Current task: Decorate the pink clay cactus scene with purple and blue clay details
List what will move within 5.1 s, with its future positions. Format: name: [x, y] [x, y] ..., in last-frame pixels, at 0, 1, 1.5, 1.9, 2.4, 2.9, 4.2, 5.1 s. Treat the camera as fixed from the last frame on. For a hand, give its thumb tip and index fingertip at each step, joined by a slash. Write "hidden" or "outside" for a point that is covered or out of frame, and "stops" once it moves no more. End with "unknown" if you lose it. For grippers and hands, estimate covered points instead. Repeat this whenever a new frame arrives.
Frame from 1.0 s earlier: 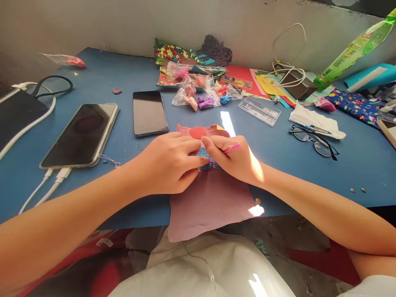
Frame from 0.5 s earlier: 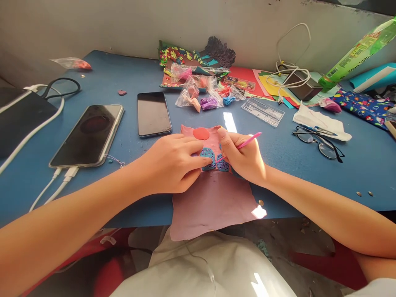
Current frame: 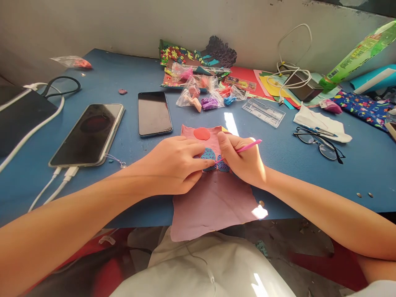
pink sculpting tool: [239, 150] [250, 146] [253, 148] [260, 147] stops
left hand: [202, 165]/[212, 166] [203, 165]/[216, 165] [200, 153]/[196, 152] outside/[38, 132] unknown
right hand: [218, 133]/[231, 159] [235, 125]/[236, 155] [235, 126]/[238, 155] [236, 127]/[241, 156] [234, 128]/[241, 158] [234, 127]/[241, 157] [233, 129]/[241, 158] [237, 126]/[241, 153]

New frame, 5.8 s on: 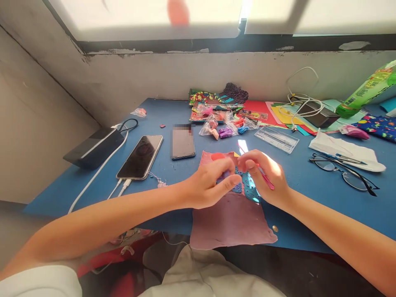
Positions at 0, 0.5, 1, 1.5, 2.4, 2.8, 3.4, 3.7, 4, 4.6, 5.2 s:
pink sculpting tool: [263, 174] [249, 172] [265, 157] [263, 158] [255, 166] stops
lavender-purple clay lump: hidden [230, 169] [232, 159] [237, 161] [237, 177] stops
left hand: [237, 176]/[227, 184] [231, 169]/[228, 176] [222, 158]/[223, 166] [229, 167]/[233, 167] [77, 181]/[118, 170] [111, 174]/[135, 171] [97, 178]/[127, 174] [96, 179]/[126, 175] [105, 175]/[131, 172] stops
right hand: [247, 163]/[239, 164] [228, 181]/[232, 176] [248, 160]/[247, 165] [234, 172]/[246, 165] [242, 170]/[241, 172] stops

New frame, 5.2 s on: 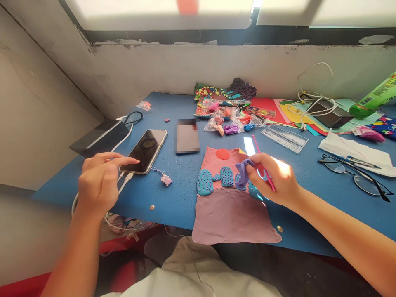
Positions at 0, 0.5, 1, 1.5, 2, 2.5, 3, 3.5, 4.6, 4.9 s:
left hand: [111, 166]/[137, 165] [112, 164]/[137, 165] [114, 164]/[137, 163] [114, 164]/[138, 164] [114, 167]/[139, 168] [102, 173]/[136, 171] [111, 167]/[140, 165] [94, 174]/[127, 170] [239, 174]/[226, 179] [241, 170]/[238, 177]
right hand: [249, 167]/[248, 167] [249, 167]/[248, 167] [249, 167]/[247, 167] [248, 167]/[247, 167] [249, 167]/[247, 167] [248, 167]/[247, 167] [249, 167]/[246, 167] [248, 168]/[247, 168] [243, 176]/[242, 177] [232, 195]/[238, 172]

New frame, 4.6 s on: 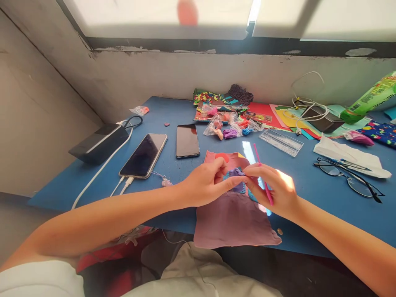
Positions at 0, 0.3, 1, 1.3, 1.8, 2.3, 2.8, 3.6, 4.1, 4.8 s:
pink sculpting tool: [263, 173] [262, 172] [281, 170] [252, 190] [275, 171] [251, 192] [270, 176] [262, 182] [262, 175] [264, 173]
lavender-purple clay lump: [236, 176] [238, 180] [240, 166] [239, 191] [242, 169] [235, 190] [240, 171] [240, 184] [241, 173] [244, 171]
left hand: [240, 177]/[227, 182] [242, 173]/[238, 180] [230, 161]/[229, 176] [251, 195]/[244, 198] [238, 169]/[228, 181] [253, 195]/[247, 206] [245, 171]/[232, 185] [249, 192]/[250, 188] [127, 146]/[145, 153] [113, 153]/[137, 158]
right hand: [244, 179]/[243, 180] [234, 198]/[239, 175] [252, 173]/[249, 168] [232, 198]/[226, 178] [248, 171]/[245, 166] [235, 199]/[229, 170] [246, 173]/[240, 168] [240, 189]/[234, 177] [245, 178]/[241, 171] [244, 176]/[241, 169]

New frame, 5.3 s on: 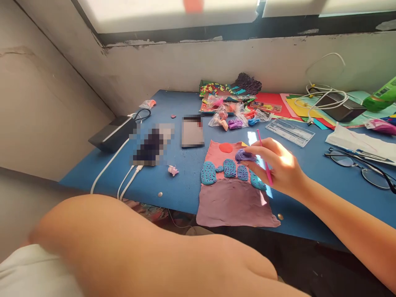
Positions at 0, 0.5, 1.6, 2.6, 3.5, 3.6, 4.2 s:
pink sculpting tool: [265, 158] [267, 159] [277, 166] [224, 141] [222, 148] [222, 149] [225, 144]
lavender-purple clay lump: [245, 156] [245, 152] [230, 148] [208, 130] hidden hidden hidden
right hand: [245, 163]/[242, 154] [251, 158]/[246, 150] [257, 149]/[249, 150] [211, 136]/[218, 160] [210, 142]/[220, 162] [209, 144]/[219, 163] [215, 136]/[220, 160]

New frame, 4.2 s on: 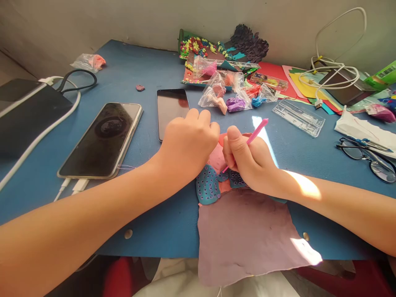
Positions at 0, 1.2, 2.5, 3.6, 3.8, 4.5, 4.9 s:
pink sculpting tool: [247, 144] [240, 149] [233, 144] [224, 152] [222, 153] [227, 155] [223, 158]
right hand: [230, 131]/[234, 170] [221, 139]/[227, 168] [213, 141]/[223, 159] [205, 165]/[211, 172] [204, 166]/[212, 172] [206, 168]/[206, 174] [205, 170]/[207, 177]

